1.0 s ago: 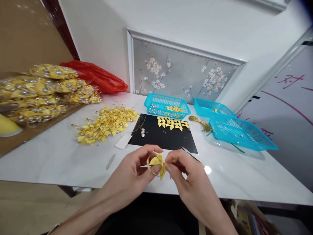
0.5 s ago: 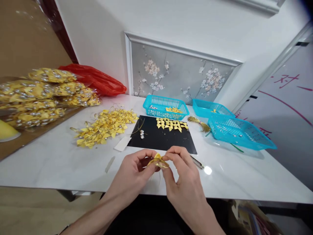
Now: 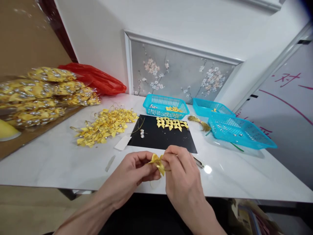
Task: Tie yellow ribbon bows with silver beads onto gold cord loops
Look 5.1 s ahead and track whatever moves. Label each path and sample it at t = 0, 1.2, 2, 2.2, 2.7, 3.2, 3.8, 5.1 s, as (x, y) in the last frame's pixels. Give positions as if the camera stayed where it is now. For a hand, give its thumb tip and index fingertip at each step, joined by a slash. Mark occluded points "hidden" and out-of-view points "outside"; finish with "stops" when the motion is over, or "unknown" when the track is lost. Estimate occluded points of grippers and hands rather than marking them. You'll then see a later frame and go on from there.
metal thread snips: (198, 163) hidden (183, 162) (166, 161) (162, 159) (164, 156) (192, 152) (201, 160)
left hand: (164, 165)/(160, 166) (160, 162)/(157, 148) (159, 160)/(157, 156) (159, 160)/(157, 156) (160, 159)/(158, 158) (158, 158)/(157, 156) (158, 158)/(157, 150) (166, 167)/(159, 155)
right hand: (170, 160)/(162, 163) (168, 159)/(165, 159) (188, 168)/(180, 158) (170, 170)/(165, 156) (170, 162)/(163, 154) (170, 160)/(164, 151) (192, 153)/(188, 150) (169, 163)/(161, 173)

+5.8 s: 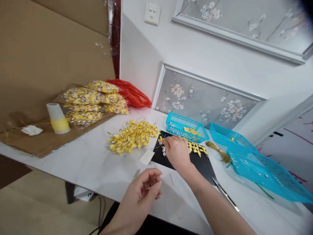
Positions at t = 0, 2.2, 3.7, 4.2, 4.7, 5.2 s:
sewing needle with yellow thread: (172, 179) hidden (250, 166) (235, 162) (229, 174) (244, 180)
left hand: (162, 180)/(163, 175) (152, 165)/(150, 154) (195, 185)/(204, 190) (205, 198)/(200, 209) (190, 176)/(184, 184) (202, 199)/(204, 213)

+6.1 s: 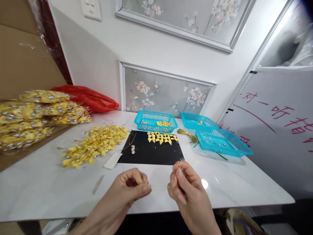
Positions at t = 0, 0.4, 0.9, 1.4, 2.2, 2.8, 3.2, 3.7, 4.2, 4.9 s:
sewing needle with yellow thread: (178, 166) (185, 160) (196, 158) (183, 144) hidden hidden hidden hidden (165, 179) (151, 176)
yellow ribbon bow: hidden hidden (169, 141) (169, 141) (168, 142) (166, 149) (155, 175) (157, 180) (147, 177) (146, 176)
left hand: (153, 183)/(138, 188) (154, 184)/(141, 184) (156, 185)/(146, 185) (151, 172)/(149, 167) (148, 175)/(149, 177) (149, 172)/(150, 175) (155, 171)/(154, 166) (157, 180)/(155, 179) (144, 180)/(144, 172) (146, 178)/(143, 174)
right hand: (177, 168)/(174, 172) (185, 162)/(182, 164) (194, 160)/(193, 160) (181, 143)/(180, 143) (170, 143)/(172, 141) (168, 149)/(170, 148) (166, 176)/(162, 177) (163, 177)/(162, 191) (170, 183)/(165, 172) (157, 183)/(148, 181)

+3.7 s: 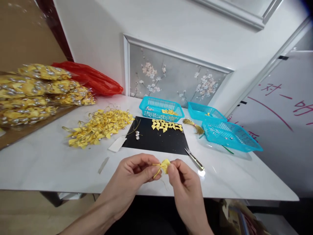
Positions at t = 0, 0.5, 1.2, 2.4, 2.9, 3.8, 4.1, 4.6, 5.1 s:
sewing needle with yellow thread: hidden (171, 167) (156, 163) hidden hidden hidden (183, 178) (169, 165) (166, 166)
yellow ribbon bow: (163, 167) (151, 163) (151, 162) (153, 172) (155, 173) (153, 167) (148, 166) (149, 169) (147, 168)
silver bead: (137, 138) (137, 138) (137, 138) (137, 138) (137, 138) (137, 138) (137, 138) (137, 138) (143, 145)
left hand: (162, 166)/(160, 166) (147, 165)/(148, 157) (149, 163)/(147, 160) (152, 166)/(152, 172) (155, 169)/(153, 175) (153, 164)/(153, 169) (147, 163)/(148, 168) (144, 164)/(149, 168) (144, 140)/(144, 136)
right hand: (169, 164)/(166, 178) (175, 171)/(171, 160) (162, 170)/(153, 167) (163, 171)/(154, 172) (163, 171)/(157, 174) (163, 176)/(154, 183) (184, 176)/(180, 184) (170, 166)/(167, 170) (171, 162)/(169, 169)

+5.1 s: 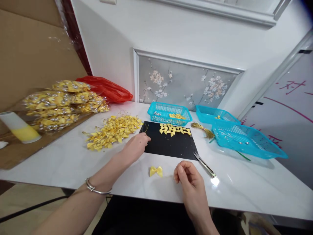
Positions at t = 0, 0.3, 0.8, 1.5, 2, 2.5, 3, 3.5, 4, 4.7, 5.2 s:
sewing needle with yellow thread: (175, 169) (173, 169) (171, 169) (170, 171) (174, 169) (188, 160) hidden hidden hidden (203, 177) (166, 178)
yellow ribbon bow: (156, 171) (156, 171) hidden hidden hidden (157, 168) (157, 172) (161, 174) (164, 171) (160, 169) (162, 171)
silver bead: (151, 149) (156, 154) (168, 167) (169, 171) (166, 169) (154, 169) (155, 172) (157, 176) (161, 180) (157, 174) (159, 176)
left hand: (153, 143)/(153, 139) (156, 143)/(156, 142) (168, 168)/(167, 166) (170, 174)/(171, 173) (166, 170)/(167, 170) (154, 168)/(157, 169) (155, 172)/(158, 172) (159, 176)/(159, 178) (162, 181)/(163, 180) (157, 175)/(156, 170) (157, 177)/(158, 172)
right hand: (180, 165)/(178, 173) (180, 165)/(178, 172) (176, 169)/(172, 173) (175, 173)/(168, 171) (182, 171)/(174, 171) (190, 162)/(187, 160) (161, 175)/(159, 178) (167, 178)/(162, 171) (169, 176)/(169, 187) (208, 179)/(202, 168) (174, 181)/(167, 181)

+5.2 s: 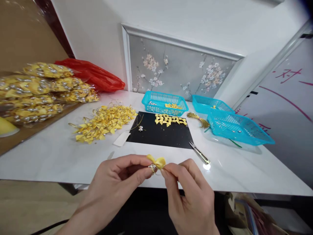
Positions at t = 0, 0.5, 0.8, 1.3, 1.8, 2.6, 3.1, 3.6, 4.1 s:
yellow ribbon bow: (156, 162) (156, 162) (156, 162) (156, 163) (158, 165) (157, 170) (157, 174) (154, 170) (160, 181)
silver bead: (153, 168) (152, 169) (153, 168) (155, 170) (157, 171) hidden hidden (152, 175) (155, 187)
left hand: (151, 168)/(152, 163) (150, 168)/(154, 168) (148, 167)/(153, 168) (147, 167)/(154, 169) (148, 169)/(157, 171) (140, 178)/(152, 180) (143, 177)/(155, 177) (152, 171)/(154, 170) (158, 178)/(161, 183)
right hand: (169, 172)/(161, 172) (168, 174)/(161, 175) (169, 173)/(161, 176) (168, 174)/(161, 176) (170, 173)/(161, 175) (169, 178)/(157, 176) (167, 177)/(157, 181) (159, 183)/(162, 161) (165, 167)/(159, 172)

